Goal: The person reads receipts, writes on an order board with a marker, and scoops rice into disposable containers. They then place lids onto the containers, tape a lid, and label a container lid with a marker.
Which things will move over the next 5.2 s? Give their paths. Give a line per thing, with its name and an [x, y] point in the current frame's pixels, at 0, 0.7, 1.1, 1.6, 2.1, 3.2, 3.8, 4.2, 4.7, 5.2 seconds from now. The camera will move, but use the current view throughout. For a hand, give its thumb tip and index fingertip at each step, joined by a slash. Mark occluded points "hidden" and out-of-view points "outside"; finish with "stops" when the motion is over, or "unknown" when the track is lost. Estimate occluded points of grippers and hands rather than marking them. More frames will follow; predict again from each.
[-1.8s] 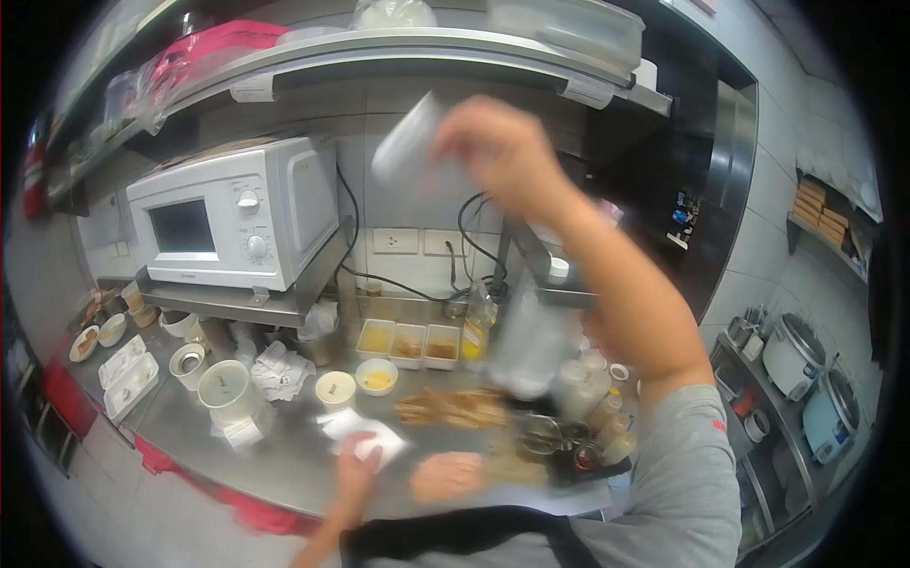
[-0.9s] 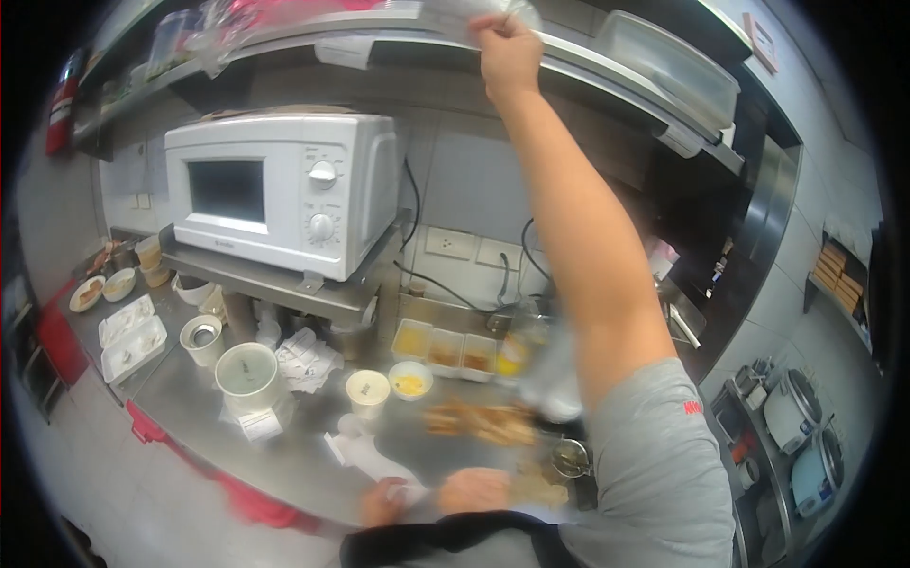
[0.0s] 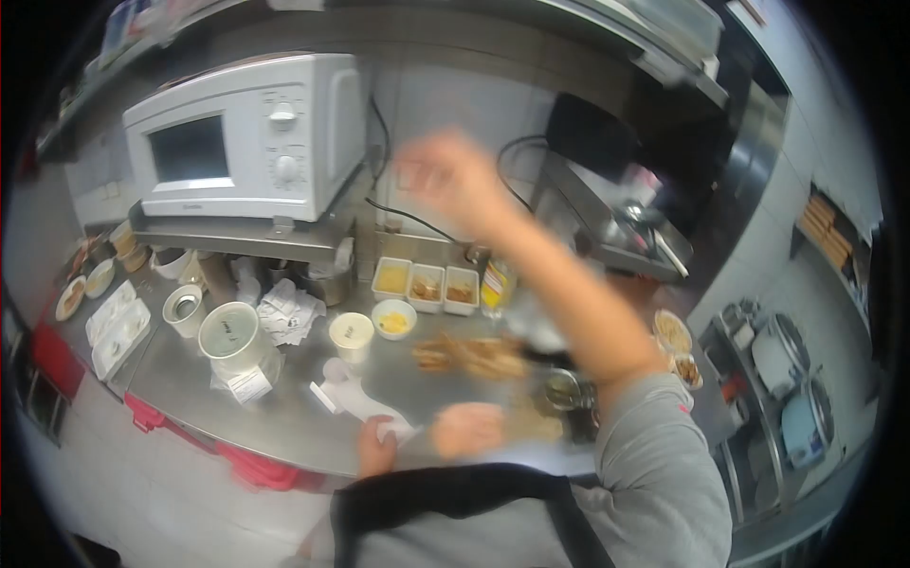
long printed receipt strip: [363, 403] [474, 408] [501, 394] [524, 396] [534, 379] [535, 387] [519, 398] stops
left hand: [391, 435]/[390, 420] [444, 404]/[436, 379] [481, 398]/[468, 371] [491, 392]/[490, 372] [502, 360]/[494, 350] [500, 369]/[495, 365] [502, 376]/[495, 366] [500, 376]/[497, 372] [493, 376]/[489, 376] [501, 383]/[494, 375]
right hand: [408, 191]/[406, 167] [475, 400]/[458, 394] [494, 388]/[481, 374] [523, 385]/[517, 372] [528, 354]/[531, 335] [534, 352]/[530, 356] [518, 365]/[516, 365] stops

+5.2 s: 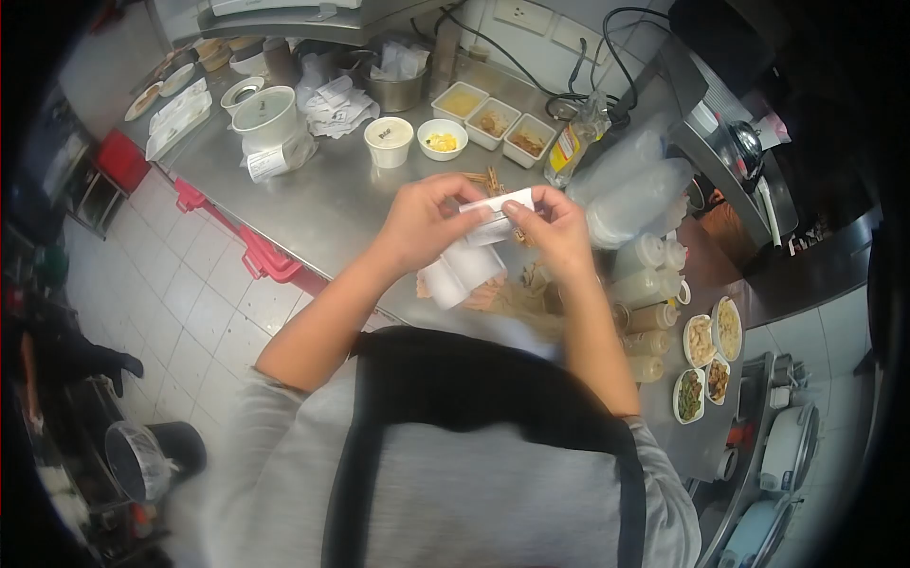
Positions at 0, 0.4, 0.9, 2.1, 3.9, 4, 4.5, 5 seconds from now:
long printed receipt strip: [481, 239] [496, 261] [487, 239] [416, 299] [416, 299] [416, 299] [466, 318] [418, 297]
printed order receipt: hidden hidden hidden hidden hidden hidden [432, 293] [316, 198]
left hand: [480, 213]/[480, 203] [505, 236]/[504, 231] [500, 209]/[495, 211] [465, 162]/[469, 148] [366, 256]/[357, 231] [388, 282]/[384, 247] [406, 272]/[407, 254] [327, 203]/[334, 202]
right hand: [511, 210]/[514, 204] [519, 234]/[514, 239] [529, 210]/[524, 220] [525, 200]/[523, 190] unknown

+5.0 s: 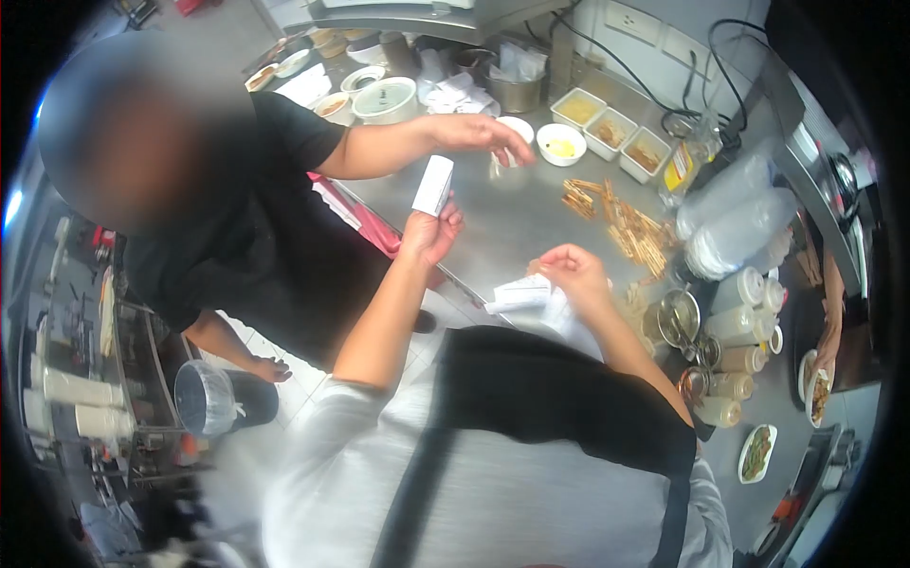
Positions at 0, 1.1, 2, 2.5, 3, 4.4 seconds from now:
long printed receipt strip: [520, 295] [431, 195] [478, 277] [467, 279] [394, 369] outside
printed order receipt: [434, 186] [460, 294] [412, 223] [455, 236] [350, 298] outside
printed order receipt: hidden [389, 176] [186, 181] [186, 181] hidden hidden
left hand: [444, 192]/[451, 192] [463, 307]/[470, 310] [420, 202]/[432, 209] [433, 191]/[464, 213] [336, 289]/[341, 277] outside
right hand: [540, 268]/[542, 262] [417, 150]/[422, 145] [466, 231]/[468, 220] [464, 230]/[467, 221] [372, 327]/[364, 311] outside

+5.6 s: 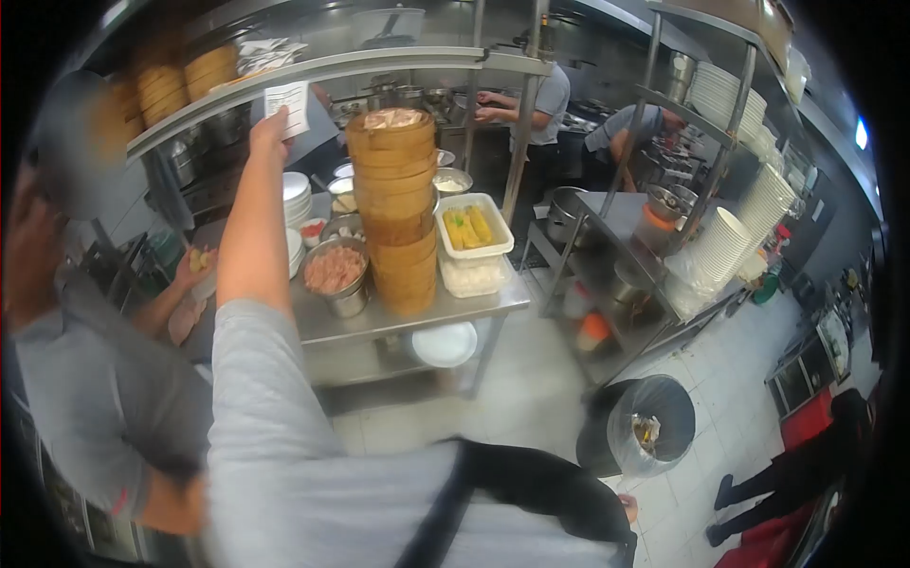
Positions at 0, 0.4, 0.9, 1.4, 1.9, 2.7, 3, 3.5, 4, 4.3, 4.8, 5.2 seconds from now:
long printed receipt strip: hidden hidden outside hidden hidden hidden hidden hidden outside outside hidden [313, 114]
left hand: [284, 104]/[284, 106] [410, 84]/[402, 73] outside unknown
right hand: [619, 496]/[619, 496] [605, 522]/[609, 521] outside unknown

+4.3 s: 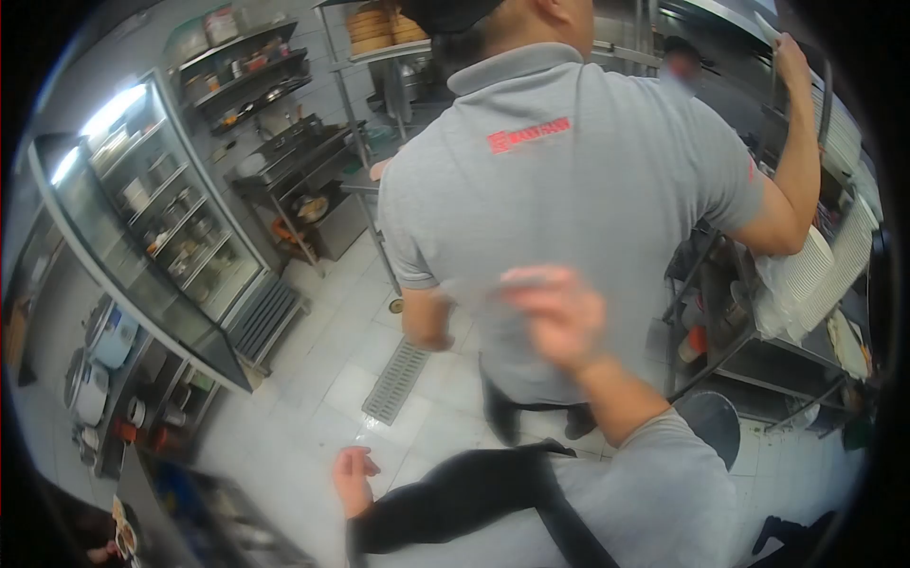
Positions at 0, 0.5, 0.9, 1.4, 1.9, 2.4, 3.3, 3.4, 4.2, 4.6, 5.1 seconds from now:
long printed receipt strip: [476, 291] [375, 120] [509, 61] [516, 52] [517, 49] hidden hidden hidden hidden hidden hidden
left hand: [355, 450]/[364, 454] [340, 449]/[341, 448] [312, 438]/[313, 442] [326, 373]/[325, 375] [319, 418]/[316, 417] [351, 519]/[340, 521] outside outside unknown
right hand: [537, 308]/[514, 300] [413, 134]/[394, 116] [517, 69]/[515, 61] [524, 52]/[525, 46] [517, 52]/[529, 47] [405, 290]/[409, 287] outside outside outside [135, 561]/[135, 560] outside

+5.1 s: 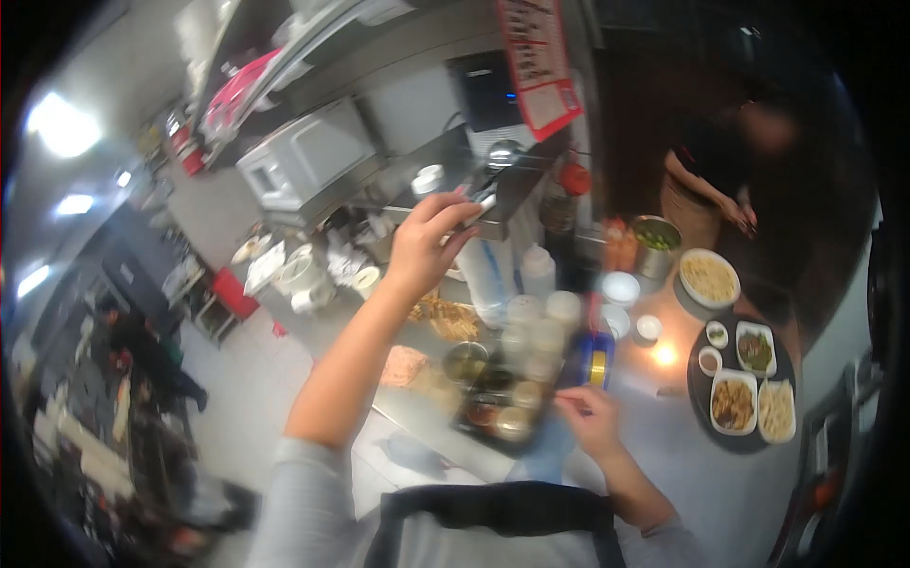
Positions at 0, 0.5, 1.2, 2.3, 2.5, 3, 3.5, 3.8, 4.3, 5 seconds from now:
white marker pen: [479, 209] [501, 231] [550, 284] [646, 106] [593, 93] [577, 97] stops
red-bordered order board: [537, 60] [537, 60] [537, 60] [540, 36] [535, 41] [536, 36] [540, 40] stops
left hand: [475, 234]/[479, 207] [462, 214]/[442, 192] [470, 254]/[447, 219] [546, 122]/[513, 115] [540, 123]/[522, 112] [538, 123]/[530, 111] stops
right hand: [562, 402]/[565, 395] [482, 222]/[451, 200] [565, 254]/[540, 251] [659, 101]/[643, 96] [593, 86]/[589, 80] [572, 84]/[570, 87] stops

